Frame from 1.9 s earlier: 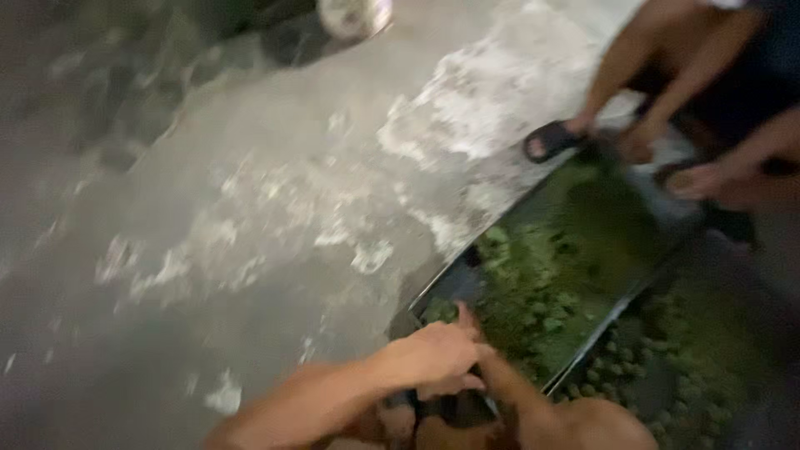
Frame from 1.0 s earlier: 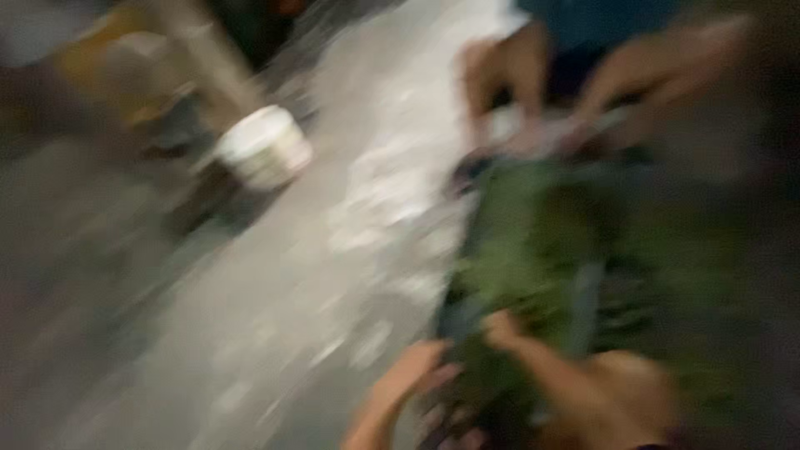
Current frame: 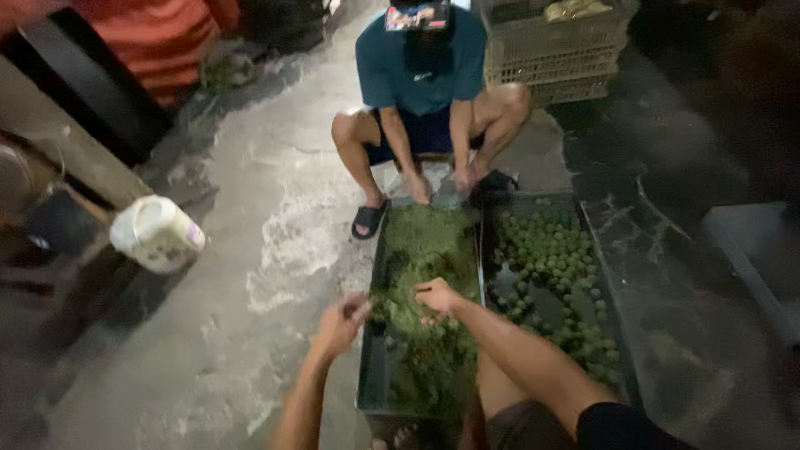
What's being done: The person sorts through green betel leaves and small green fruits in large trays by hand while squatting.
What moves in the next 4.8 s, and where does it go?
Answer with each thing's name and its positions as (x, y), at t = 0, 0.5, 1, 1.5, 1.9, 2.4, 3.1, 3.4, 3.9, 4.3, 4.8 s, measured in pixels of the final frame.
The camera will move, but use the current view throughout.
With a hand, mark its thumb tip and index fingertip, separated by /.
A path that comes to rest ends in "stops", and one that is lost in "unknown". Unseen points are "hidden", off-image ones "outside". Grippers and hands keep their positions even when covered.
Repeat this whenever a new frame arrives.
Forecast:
small ball of green paste: hidden hidden (442, 276) (425, 286) (411, 295) (413, 294) (417, 292) (419, 292) (421, 289) (423, 286) (417, 294)
left hand: (369, 305)/(363, 295) (375, 337)/(367, 331) (375, 335)/(367, 325) (381, 333)/(372, 325) (390, 300)/(386, 296) (400, 296)/(401, 292) (397, 296)/(399, 293) (390, 295)/(398, 294) (386, 279)/(384, 312) (389, 282)/(401, 300) (399, 283)/(399, 317)
right hand: (416, 297)/(417, 288) (422, 274)/(437, 289) (435, 265)/(437, 268) (423, 267)/(436, 282) (409, 308)/(407, 287) (394, 319)/(388, 286) (403, 305)/(395, 292) (423, 285)/(416, 282) (424, 271)/(439, 295) (420, 275)/(420, 273) (422, 270)/(436, 299)

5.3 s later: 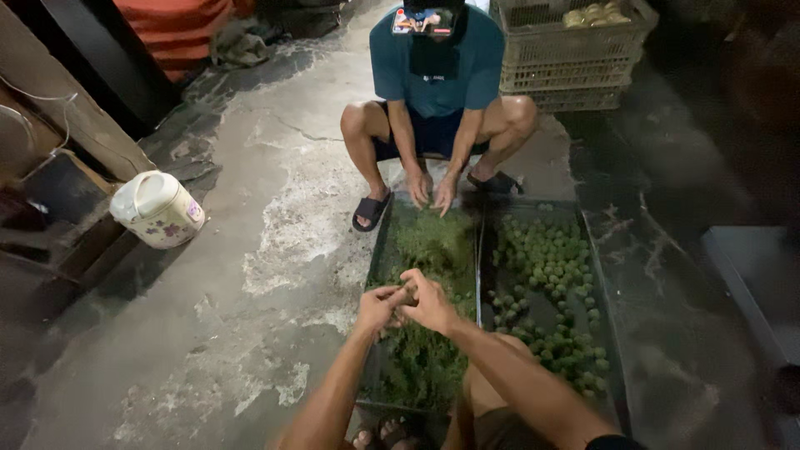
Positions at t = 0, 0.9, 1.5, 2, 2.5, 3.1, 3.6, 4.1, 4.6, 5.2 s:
left hand: (402, 291)/(403, 287) (391, 291)/(397, 296) (391, 290)/(398, 302) (386, 284)/(386, 307) (399, 295)/(404, 308) (400, 301)/(401, 306) (396, 299)/(400, 299) (399, 294)/(400, 297) (389, 279)/(394, 297) (401, 273)/(407, 276)
right hand: (401, 306)/(404, 278) (418, 278)/(415, 283) (409, 283)/(409, 295) (408, 286)/(414, 298) (410, 278)/(422, 304) (404, 307)/(401, 294) (403, 301)/(403, 291) (421, 275)/(417, 279) (425, 274)/(426, 294) (420, 288)/(418, 302)

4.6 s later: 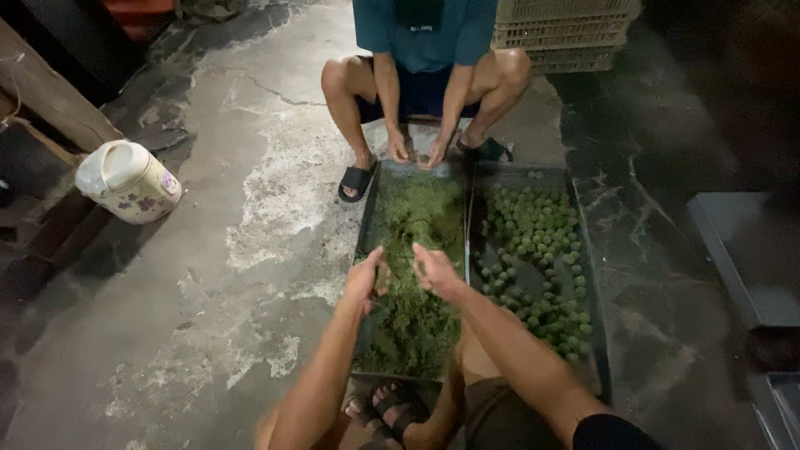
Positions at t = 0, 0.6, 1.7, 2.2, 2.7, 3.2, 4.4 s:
small ball of green paste: (381, 275) hidden (365, 274) (379, 272) (374, 280) (368, 276) hidden
left hand: (380, 249)/(385, 266) (392, 242)/(398, 245) (356, 250)/(371, 263) (367, 247)/(381, 262) (368, 247)/(377, 269) (365, 243)/(369, 269) (391, 246)/(397, 262)
right hand: (416, 243)/(417, 263) (412, 257)/(410, 271) (432, 238)/(424, 250) (421, 240)/(418, 242) (424, 247)/(421, 251) (438, 233)/(434, 256) (469, 243)/(465, 254)

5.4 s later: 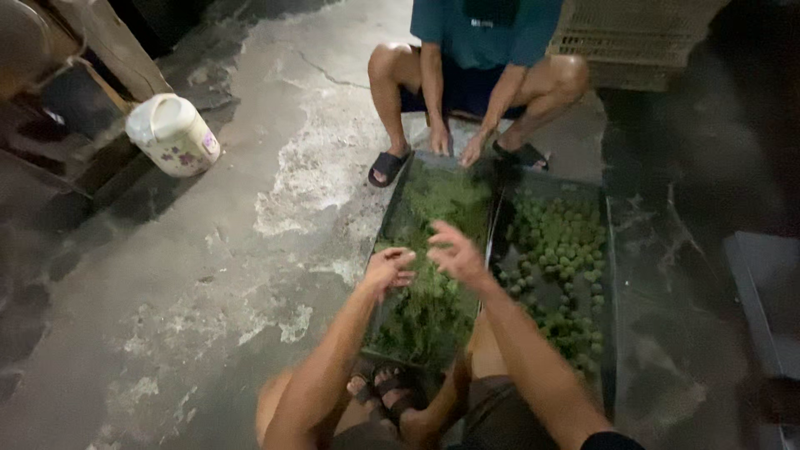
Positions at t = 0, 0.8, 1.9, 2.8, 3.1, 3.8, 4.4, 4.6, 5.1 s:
small ball of green paste: hidden (417, 258) (410, 241) (402, 248) (436, 251) (435, 252) (426, 253) (424, 253) (417, 254)
left hand: (409, 254)/(409, 253) (408, 248)/(414, 249) (404, 238)/(406, 242) (391, 248)/(394, 246) (390, 247)/(397, 254) (407, 232)/(409, 261) (404, 186)/(409, 202) (406, 226)/(411, 242) (394, 250)/(396, 263)
right hand: (431, 251)/(431, 237) (422, 255)/(417, 245) (410, 248)/(404, 229) (402, 247)/(400, 238) (432, 231)/(428, 238) (430, 239)/(428, 244) (461, 223)/(459, 231) (471, 202)/(464, 199) (410, 255)/(417, 257)

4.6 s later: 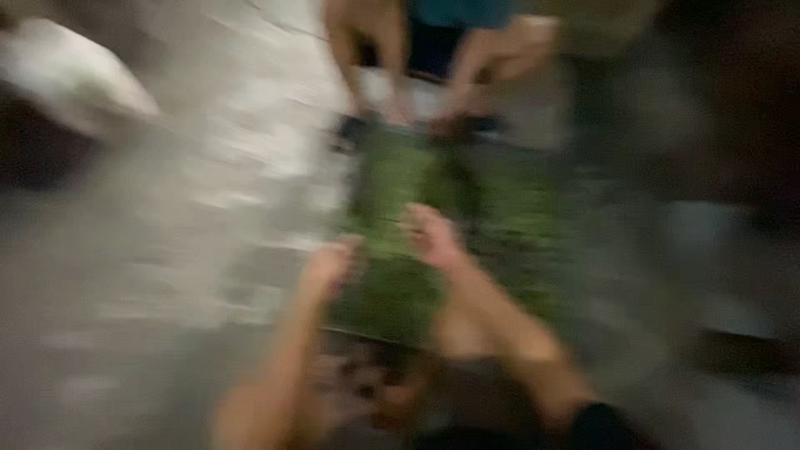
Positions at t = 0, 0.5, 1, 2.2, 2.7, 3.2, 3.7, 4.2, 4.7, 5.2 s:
small ball of green paste: (376, 264) (370, 266) (370, 269) (408, 256) (405, 250) (410, 254) (426, 258) (404, 266) (378, 275) (374, 267)
left hand: (355, 240)/(362, 255) (345, 265)/(350, 278) (360, 267)/(362, 272) (333, 255)/(346, 266) (338, 261)/(350, 268) (315, 248)/(330, 278) (328, 249)/(330, 279) (358, 275)/(356, 269) (366, 273)/(366, 266) (360, 269)/(363, 265)
right hand: (416, 207)/(409, 205) (363, 268)/(370, 269) (363, 279)/(359, 267) (412, 235)/(401, 251) (403, 238)/(398, 241) (415, 234)/(410, 247) (428, 235)/(426, 252) (376, 270)/(375, 243) (370, 284)/(363, 262) (371, 270)/(368, 257)

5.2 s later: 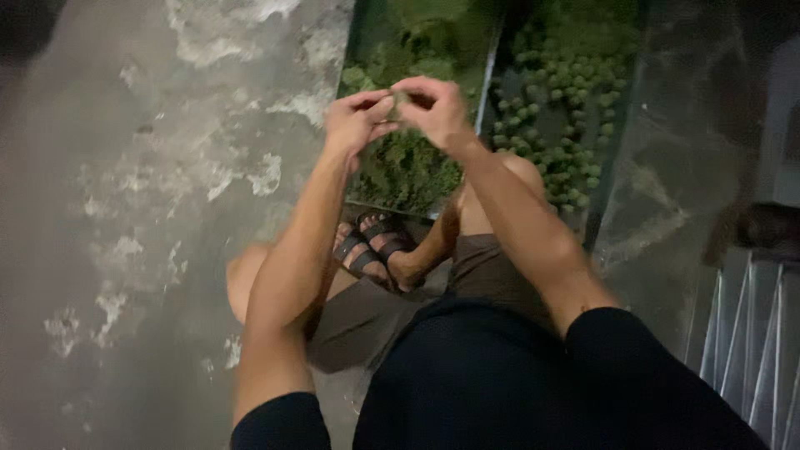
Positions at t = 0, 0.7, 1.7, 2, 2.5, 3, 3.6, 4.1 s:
left hand: (384, 100)/(387, 95) (341, 62)/(357, 111) (349, 118)/(340, 139) (330, 130)/(318, 142) (335, 140)/(320, 150) (368, 120)/(338, 126) (377, 110)/(374, 127) (399, 113)/(404, 110)
right hand: (397, 102)/(395, 84) (443, 62)/(448, 109) (386, 152)/(397, 130) (391, 167)/(393, 142) (391, 157)/(393, 153) (452, 64)/(463, 98) (429, 87)/(414, 83) (406, 123)/(392, 88)

